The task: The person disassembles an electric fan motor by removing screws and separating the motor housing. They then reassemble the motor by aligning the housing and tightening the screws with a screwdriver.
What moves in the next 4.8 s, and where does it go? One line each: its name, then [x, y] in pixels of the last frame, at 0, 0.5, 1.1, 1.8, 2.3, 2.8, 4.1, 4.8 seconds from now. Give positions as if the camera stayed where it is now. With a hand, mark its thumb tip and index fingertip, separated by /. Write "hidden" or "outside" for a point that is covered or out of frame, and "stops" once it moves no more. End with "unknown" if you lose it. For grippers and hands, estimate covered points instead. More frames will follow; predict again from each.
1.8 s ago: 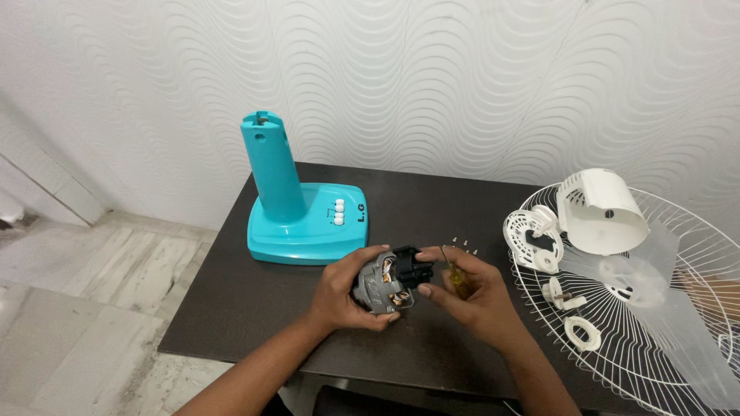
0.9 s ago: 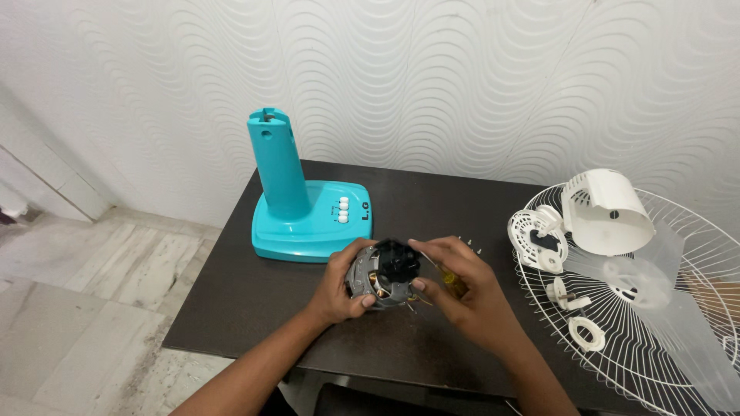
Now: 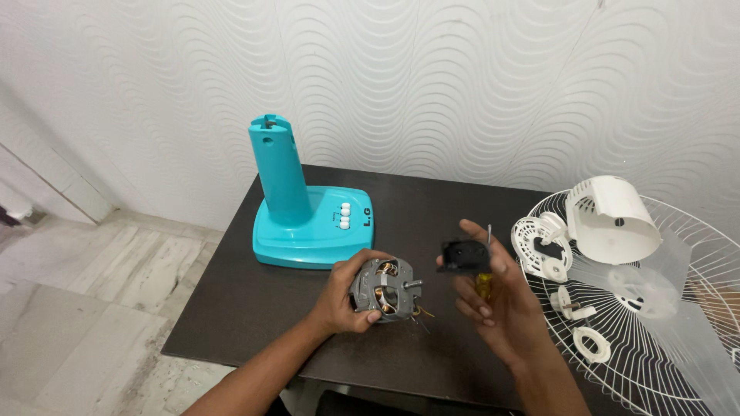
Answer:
grey metal fan motor: [383, 289] [385, 289] [383, 287] [380, 288] [381, 284] [404, 277] [417, 292] [413, 287]
black plastic gearbox housing: [465, 257] [463, 264] [435, 272] [417, 288] [411, 276] [417, 251] [435, 305] [429, 301]
yellow-handled screwdriver: [484, 275] [483, 281] [477, 284] [457, 293] [447, 287] [466, 279] hidden hidden
left hand: [384, 315]/[391, 263] [386, 314]/[392, 263] [383, 311]/[391, 261] [382, 311]/[391, 261] [373, 300]/[389, 259] [389, 276]/[411, 251] [436, 319]/[425, 257] [433, 311]/[417, 253]
right hand: [496, 260]/[462, 231] [491, 259]/[468, 266] [436, 300]/[441, 245] [418, 321]/[419, 263] [405, 333]/[432, 244] [420, 309]/[432, 255] [434, 345]/[449, 285] [432, 339]/[445, 281]

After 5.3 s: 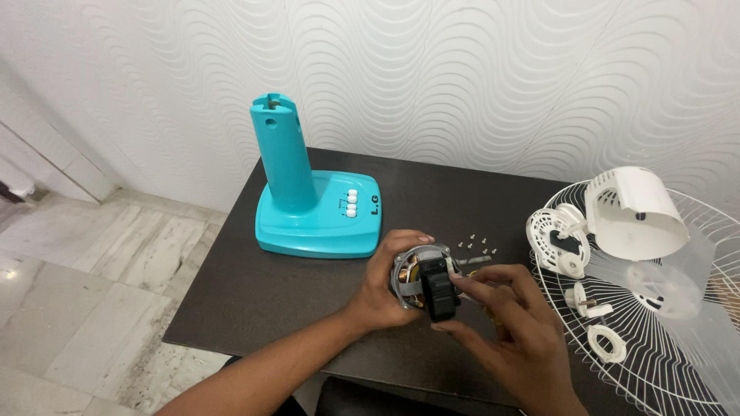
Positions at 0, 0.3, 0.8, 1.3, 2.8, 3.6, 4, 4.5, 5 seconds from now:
grey metal fan motor: [420, 277] [420, 276] [416, 270] [437, 280] [433, 283] [438, 289] [437, 288] [428, 299] [430, 304]
black plastic gearbox housing: [438, 290] [443, 288] [440, 274] [475, 289] [472, 288] [473, 296] [469, 289] [456, 295] [460, 307]
yellow-handled screwdriver: [487, 304] [494, 305] [513, 304] [522, 315] [507, 286] [503, 292] [524, 296] [510, 335] [517, 337]
left hand: [443, 305]/[425, 243] [440, 302]/[427, 242] [445, 307]/[419, 237] [440, 303]/[445, 242] outside [454, 331]/[468, 271] [449, 319]/[455, 260] [467, 329]/[436, 271] [475, 352]/[438, 269]
right hand: [441, 329]/[459, 276] [448, 325]/[461, 269] [466, 305]/[498, 260] [481, 306]/[493, 275] [478, 287]/[478, 276] [480, 290]/[475, 273] [479, 297]/[489, 278] [473, 324]/[466, 292] [472, 337]/[476, 297]

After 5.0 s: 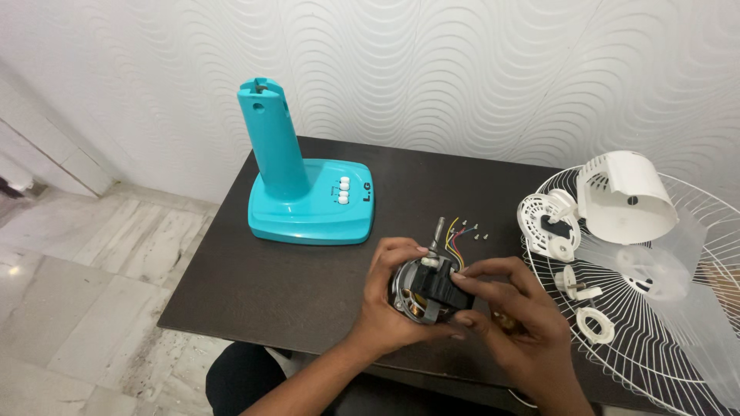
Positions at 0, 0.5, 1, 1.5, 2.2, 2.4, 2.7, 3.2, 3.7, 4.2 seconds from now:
grey metal fan motor: [420, 289] [417, 295] [415, 293] [409, 277] [393, 238] [398, 248] [410, 250] [413, 251] [425, 251] [429, 249]
black plastic gearbox housing: [445, 289] [441, 299] [438, 299] [425, 270] [390, 217] [398, 228] [397, 217] [411, 226] [441, 225] [435, 225]
yellow-handled screwdriver: [501, 317] [496, 326] [492, 323] [573, 245] [458, 252] [456, 272] [447, 277] [457, 262] [474, 246] [490, 237]
left hand: [462, 333]/[424, 252] [457, 342]/[412, 270] [452, 344]/[410, 287] [440, 315]/[399, 259] [421, 247]/[370, 206] [432, 256]/[372, 222] [431, 261]/[385, 233] [429, 267]/[374, 244] [439, 301]/[406, 204] [434, 289]/[422, 204]
right hand: [457, 318]/[461, 278] [449, 329]/[448, 289] [445, 326]/[443, 287] [538, 228]/[529, 213] [426, 247]/[429, 211] [432, 266]/[429, 224] [405, 294]/[431, 223] [405, 285]/[432, 220] [435, 276]/[439, 218] [448, 277]/[452, 198]

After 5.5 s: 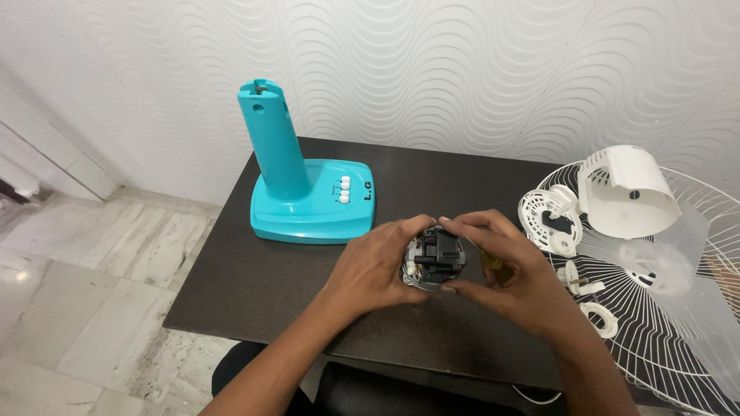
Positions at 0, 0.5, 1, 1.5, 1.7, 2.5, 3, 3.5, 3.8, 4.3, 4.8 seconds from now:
grey metal fan motor: [430, 261] [431, 263] [430, 271] [429, 270] [429, 269] [441, 273] [418, 232] [430, 191] [431, 210] [426, 208] [424, 207]
black plastic gearbox housing: [441, 254] [441, 258] [444, 272] [444, 275] [445, 275] [456, 288] [421, 223] [430, 184] [432, 208] [427, 203] [426, 204]
yellow-handled screwdriver: [493, 262] [494, 264] [501, 279] [497, 275] [498, 274] [502, 247] [489, 242] [483, 239] [479, 243] stops
left hand: [435, 293]/[428, 218] [436, 294]/[429, 228] [432, 299]/[426, 243] [432, 308]/[461, 260] [434, 307]/[461, 262] [438, 295]/[473, 279] [433, 266]/[422, 188] [444, 221]/[433, 151] [442, 238]/[438, 180] [439, 235]/[430, 174] [438, 236]/[427, 174]
right hand: [448, 297]/[441, 223] [448, 297]/[441, 228] [450, 309]/[445, 245] [449, 311]/[445, 248] [449, 311]/[444, 250] [479, 239]/[463, 224] [476, 241]/[483, 226] [460, 250]/[475, 225] [461, 248]/[470, 222] stops

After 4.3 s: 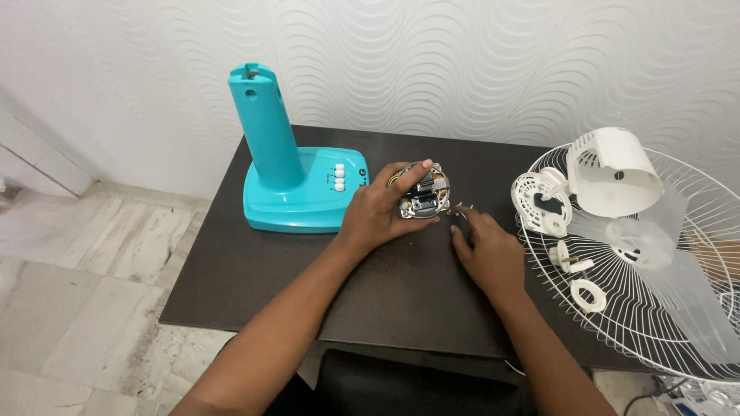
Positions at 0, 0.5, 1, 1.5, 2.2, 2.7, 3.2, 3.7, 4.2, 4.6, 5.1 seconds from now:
yellow-handled screwdriver: [467, 225] [469, 225] [468, 226] [470, 229] [470, 230] [473, 229] [470, 234] [472, 235] [471, 236] [473, 235] [478, 239]
right hand: [454, 228]/[460, 205] [454, 230]/[461, 206] [455, 230]/[463, 211] [457, 231]/[465, 223] [453, 233]/[465, 227] [457, 235]/[469, 219] [460, 237]/[466, 230] [464, 239]/[470, 231] [465, 239]/[467, 232] [464, 238]/[470, 233] [466, 244]/[470, 236]

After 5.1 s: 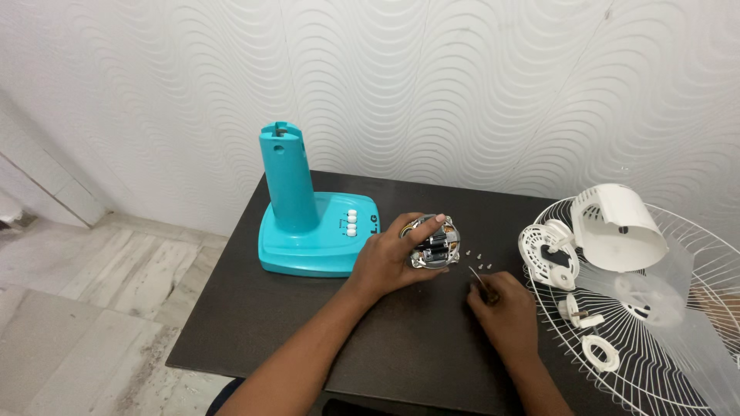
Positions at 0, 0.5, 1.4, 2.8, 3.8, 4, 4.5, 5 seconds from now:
grey metal fan motor: [434, 244] [433, 243] [445, 256] [438, 250] stops
black plastic gearbox housing: [435, 243] [436, 243] [457, 267] [445, 252] stops
yellow-handled screwdriver: [484, 287] [481, 292] [484, 290] [512, 287] [487, 291] [487, 292] [480, 294] [466, 308]
small silver screw: hidden hidden hidden [469, 271] [456, 267] stops
left hand: [445, 273]/[440, 214] [445, 273]/[440, 214] [444, 271]/[474, 261] [444, 275]/[453, 231] stops
right hand: [472, 291]/[477, 282] [472, 295]/[474, 281] [474, 296]/[470, 286] [476, 278]/[482, 268] [459, 274]/[468, 268] [461, 272]/[467, 265] [458, 275]/[464, 267] [453, 283]/[455, 269]

